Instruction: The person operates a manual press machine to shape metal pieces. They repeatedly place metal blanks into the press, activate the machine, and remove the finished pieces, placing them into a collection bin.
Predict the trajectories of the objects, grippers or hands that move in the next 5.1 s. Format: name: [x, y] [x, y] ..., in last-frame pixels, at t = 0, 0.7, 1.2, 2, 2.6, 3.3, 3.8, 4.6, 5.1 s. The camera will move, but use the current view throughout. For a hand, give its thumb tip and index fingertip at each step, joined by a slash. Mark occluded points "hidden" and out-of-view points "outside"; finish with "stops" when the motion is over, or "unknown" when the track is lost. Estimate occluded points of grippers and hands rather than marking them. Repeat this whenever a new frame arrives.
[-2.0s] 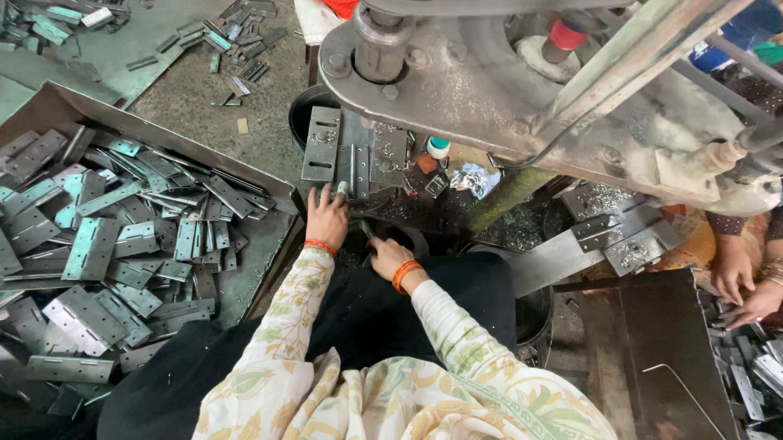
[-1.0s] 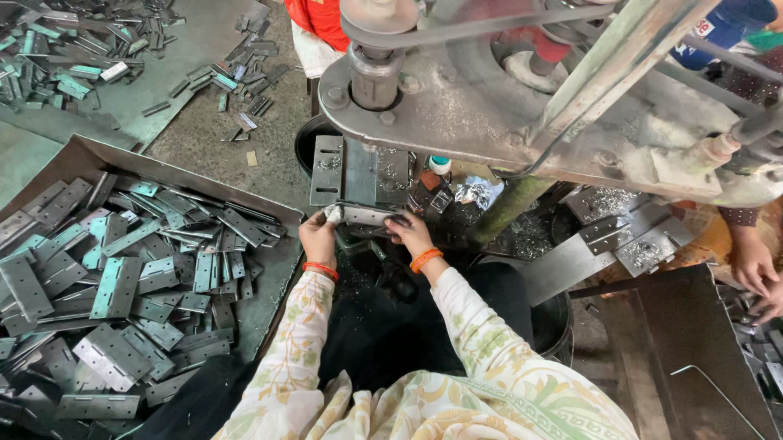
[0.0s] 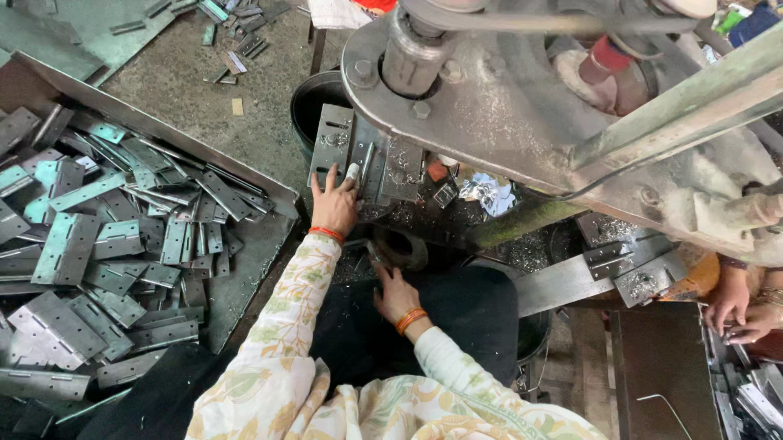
steel hinge with holes: [366, 169] [363, 151] [361, 146] [364, 139] [357, 130] [360, 120] [357, 123] hidden hidden
bent metal machine lever with black grip: [373, 253] [365, 254] [363, 256] [356, 265] [353, 250] [352, 248] [353, 259] [341, 256] [348, 252]
left hand: [359, 202]/[355, 187] [358, 179]/[353, 164] [354, 181]/[350, 172] [361, 172]/[357, 163] [352, 155]/[348, 144] [356, 148]/[353, 142] [356, 156]/[350, 148] [221, 243]/[206, 232] [211, 241]/[203, 234]
right hand: [376, 291]/[379, 263] [370, 285]/[371, 268] [368, 288]/[366, 273] [364, 297]/[363, 282] [365, 283]/[369, 259] [366, 283]/[367, 266] [366, 293]/[364, 277] [368, 271]/[366, 253] [372, 272]/[370, 255]

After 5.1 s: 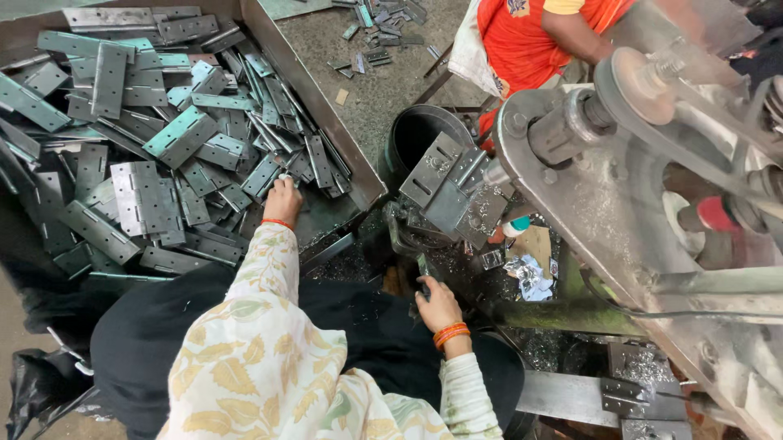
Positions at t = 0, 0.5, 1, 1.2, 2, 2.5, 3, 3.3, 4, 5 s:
steel hinge with holes: hidden [295, 190] [351, 182] [433, 175] [450, 201] [455, 195] [458, 197] [457, 188] [457, 184] [467, 180]
left hand: [291, 193]/[288, 184] [289, 204]/[285, 198] [345, 173]/[338, 162] [427, 187]/[428, 180] [431, 231]/[436, 216] [437, 224]/[436, 221] [443, 224]/[444, 204] [443, 208]/[440, 203] [436, 207]/[438, 202] [446, 206]/[448, 193]
right hand: [417, 292]/[420, 278] [417, 294]/[421, 280] [417, 292]/[420, 278] [419, 291]/[424, 276] [418, 289]/[424, 269] [417, 296]/[426, 276] [404, 308]/[414, 290] [414, 293]/[422, 277] [410, 294]/[420, 277] [399, 311]/[405, 296]

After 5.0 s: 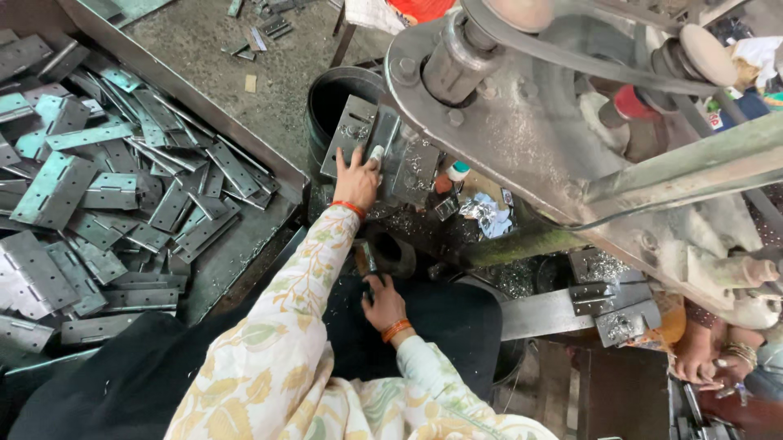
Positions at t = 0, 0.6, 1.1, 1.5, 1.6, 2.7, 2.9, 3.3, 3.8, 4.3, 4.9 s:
steel hinge with holes: [389, 144] [387, 141] [377, 150] [371, 188] [370, 190] [377, 183] [378, 174] [379, 168] [378, 158] [380, 151] [379, 150]
bent metal machine lever with black grip: [368, 257] [364, 262] [367, 249] [370, 247] [368, 248] [381, 262] [375, 241] [370, 255] [365, 261] [364, 254] [367, 244]
left hand: [376, 178]/[376, 164] [376, 165]/[375, 156] [369, 181]/[364, 176] [351, 224]/[356, 203] [355, 220]/[358, 203] [366, 220]/[364, 198] [365, 206]/[365, 190] [366, 201]/[367, 179] [368, 182]/[367, 166] [373, 173]/[371, 166] [371, 171]/[367, 160]
right hand: [364, 298]/[366, 281] [361, 301]/[362, 284] [366, 287]/[371, 264] [365, 284]/[371, 262] [363, 285]/[371, 263] [375, 229]/[378, 207] [371, 267]/[378, 243] [366, 295]/[369, 274] [360, 299]/[362, 283] [362, 294]/[363, 275] [368, 280]/[373, 259]

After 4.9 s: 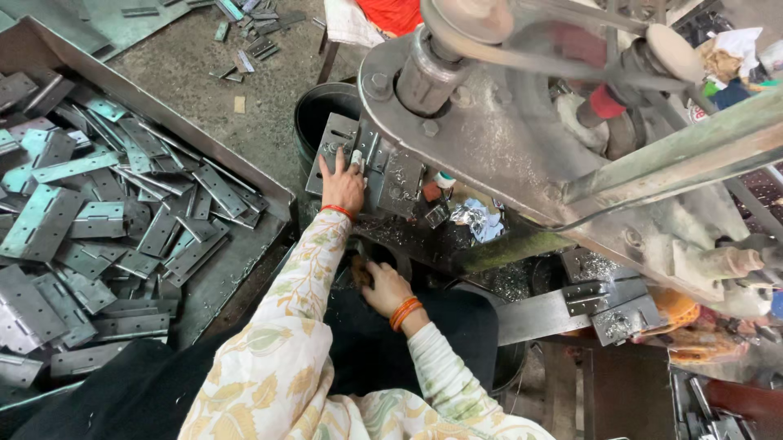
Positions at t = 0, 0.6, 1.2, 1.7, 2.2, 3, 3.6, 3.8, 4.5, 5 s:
steel hinge with holes: hidden hidden [197, 239] [216, 198] [210, 209] [198, 229] [361, 190] [360, 190] [366, 181] [355, 183]
left hand: [363, 178]/[359, 168] [359, 186]/[356, 167] [207, 249]/[189, 233] [244, 203]/[210, 193] [246, 215]/[215, 205] [197, 236]/[159, 229] [340, 204]/[329, 191] [349, 223]/[344, 203] [351, 215]/[350, 200] [339, 211]/[342, 198]
right hand: [366, 286]/[370, 265] [360, 297]/[368, 273] [357, 287]/[358, 269] [362, 294]/[363, 273] [353, 299]/[355, 281] [351, 294]/[354, 274] [359, 288]/[361, 266] [357, 290]/[361, 267] [357, 288]/[365, 266] [349, 286]/[357, 263]

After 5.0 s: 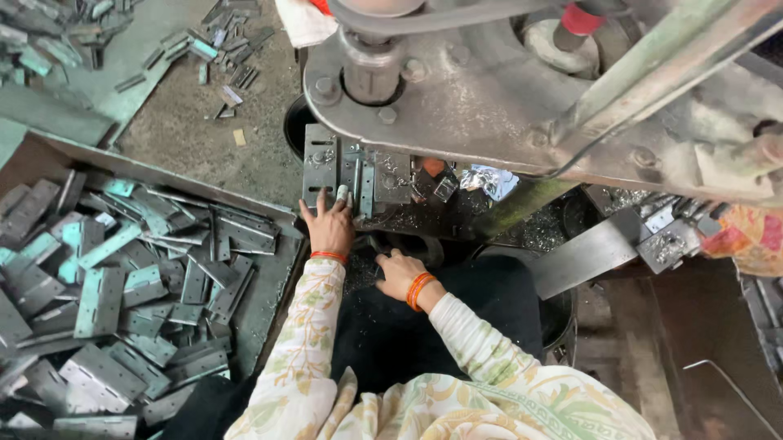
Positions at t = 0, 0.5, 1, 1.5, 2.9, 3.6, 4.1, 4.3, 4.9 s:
steel hinge with holes: [356, 186] [356, 181] [360, 174] [361, 171] [365, 151] [361, 184] [363, 184] [361, 189] [364, 192]
bent metal machine lever with black grip: [376, 246] [384, 263] [379, 246] [381, 266] [383, 255] stops
left hand: [349, 217]/[348, 203] [350, 214]/[348, 196] [357, 200]/[351, 191] [358, 193]/[352, 183] [363, 172]/[361, 166] [356, 238]/[354, 219] [355, 221]/[354, 208] [352, 229]/[351, 214] [353, 230]/[351, 219]
right hand: [377, 285]/[379, 261] [389, 301]/[385, 286] [386, 281]/[385, 260] [390, 303]/[387, 284] [393, 298]/[390, 285] [386, 283]/[386, 264] stops

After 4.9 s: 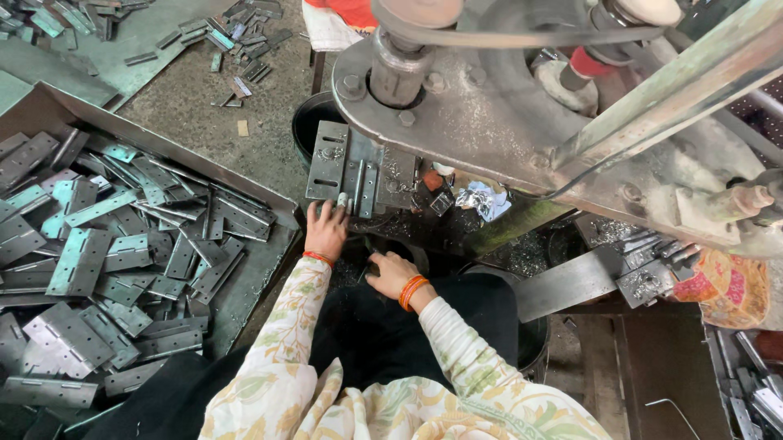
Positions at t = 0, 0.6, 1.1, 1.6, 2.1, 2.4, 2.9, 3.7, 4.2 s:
steel hinge with holes: [360, 188] [371, 209] [365, 184] [365, 175] [364, 172] [366, 164] [364, 159] [363, 155] [362, 142]
bent metal machine lever with black grip: [369, 246] [376, 254] [376, 254] [371, 257] [367, 248] [367, 264] [361, 250] [360, 254] [360, 267]
left hand: [344, 224]/[343, 213] [338, 212]/[340, 203] [359, 225]/[356, 205] [356, 204]/[356, 193] [356, 199]/[354, 186] [357, 192]/[356, 183] [361, 185]/[358, 178] [358, 179]/[353, 170] [357, 186]/[349, 170]
right hand: [367, 279]/[371, 260] [394, 211]/[400, 198] [374, 227]/[367, 205] [379, 296]/[381, 271] [377, 282]/[379, 259] [375, 299]/[375, 280] [377, 287]/[378, 264] [377, 287]/[378, 267] [379, 296]/[376, 281]

